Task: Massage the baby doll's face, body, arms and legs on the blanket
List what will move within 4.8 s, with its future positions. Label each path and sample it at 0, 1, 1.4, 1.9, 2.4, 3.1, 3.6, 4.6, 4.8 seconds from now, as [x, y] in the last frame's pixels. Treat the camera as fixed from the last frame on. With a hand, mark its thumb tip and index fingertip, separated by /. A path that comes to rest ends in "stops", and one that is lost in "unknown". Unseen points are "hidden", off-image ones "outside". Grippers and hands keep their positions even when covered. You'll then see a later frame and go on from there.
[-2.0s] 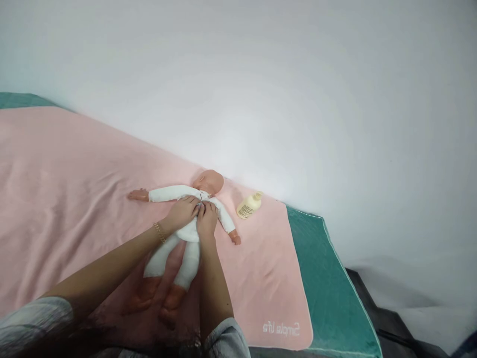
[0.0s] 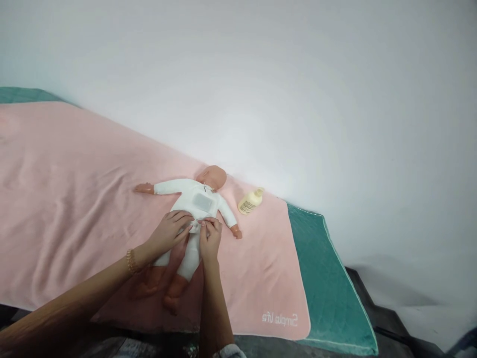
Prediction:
left hand: [191, 225]/[194, 222] [193, 221]/[196, 217] [194, 214]/[197, 212] [200, 203]/[203, 196] [201, 198]/[203, 197] [201, 198]/[205, 191] [199, 199]/[204, 196] [184, 227]/[192, 223] [186, 225]/[193, 222]
right hand: [204, 223]/[197, 222] [204, 218]/[196, 219] [205, 214]/[199, 214] [210, 198]/[207, 197] [207, 198]/[204, 197] [206, 198]/[205, 193] [208, 201]/[211, 193] [202, 229]/[195, 224] [201, 227]/[195, 220]

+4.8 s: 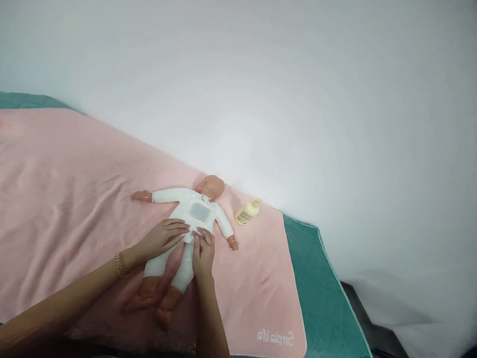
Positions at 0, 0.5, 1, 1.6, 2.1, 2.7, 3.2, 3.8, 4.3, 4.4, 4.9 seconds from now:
left hand: [183, 234]/[190, 231] [184, 232]/[192, 226] [185, 231]/[193, 225] [188, 224]/[193, 222] [200, 210]/[203, 204] [199, 208]/[202, 202] [199, 208]/[202, 201] [187, 219]/[193, 217] [180, 231]/[187, 232] [181, 232]/[187, 233] [182, 234]/[190, 230]
right hand: [199, 236]/[193, 229] [199, 233]/[194, 225] [198, 232]/[193, 224] [205, 224]/[198, 221] [204, 209]/[202, 202] [203, 209]/[204, 202] [201, 210]/[205, 201] [206, 226]/[202, 220] [198, 238]/[190, 236] [199, 237]/[191, 236] [200, 231]/[192, 231]

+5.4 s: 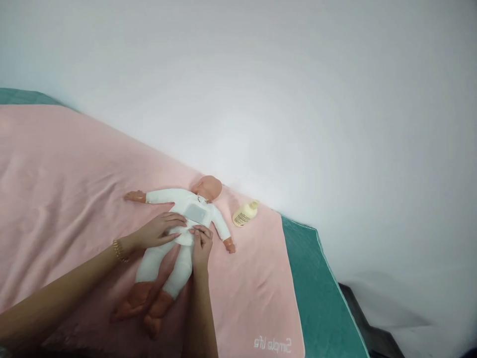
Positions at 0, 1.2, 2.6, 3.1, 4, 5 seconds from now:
left hand: [178, 232]/[187, 226] [184, 217]/[188, 210] [196, 210]/[199, 206] [193, 212]/[197, 204] [178, 233]/[182, 235] [184, 228]/[187, 230]
right hand: [198, 229]/[190, 229] [209, 209]/[200, 209] [203, 210]/[200, 203] [204, 213]/[203, 205] [197, 234]/[187, 234] [194, 233]/[188, 233]

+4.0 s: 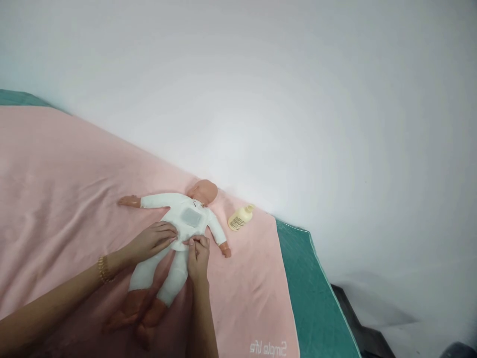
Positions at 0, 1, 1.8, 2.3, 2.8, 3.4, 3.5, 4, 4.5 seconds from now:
left hand: [173, 238]/[178, 240] [179, 233]/[182, 235] [182, 230]/[185, 228] [192, 212]/[193, 214] [189, 215]/[194, 213] [188, 215]/[193, 213] [188, 215]/[193, 212] [184, 219]/[189, 217] [176, 238]/[178, 245]
right hand: [192, 239]/[183, 239] [190, 237]/[183, 238] [191, 234]/[187, 234] [196, 214]/[193, 211] [193, 218]/[193, 209] [193, 218]/[194, 208] [193, 218]/[194, 208] [190, 225]/[196, 213] [189, 241]/[178, 242]

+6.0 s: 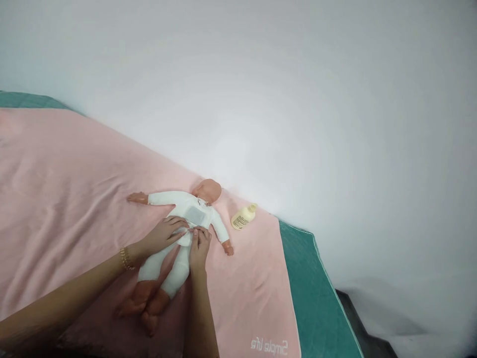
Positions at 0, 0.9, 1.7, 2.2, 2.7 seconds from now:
left hand: [185, 232]/[190, 228] [192, 212]/[195, 212] [197, 210]/[199, 210] stops

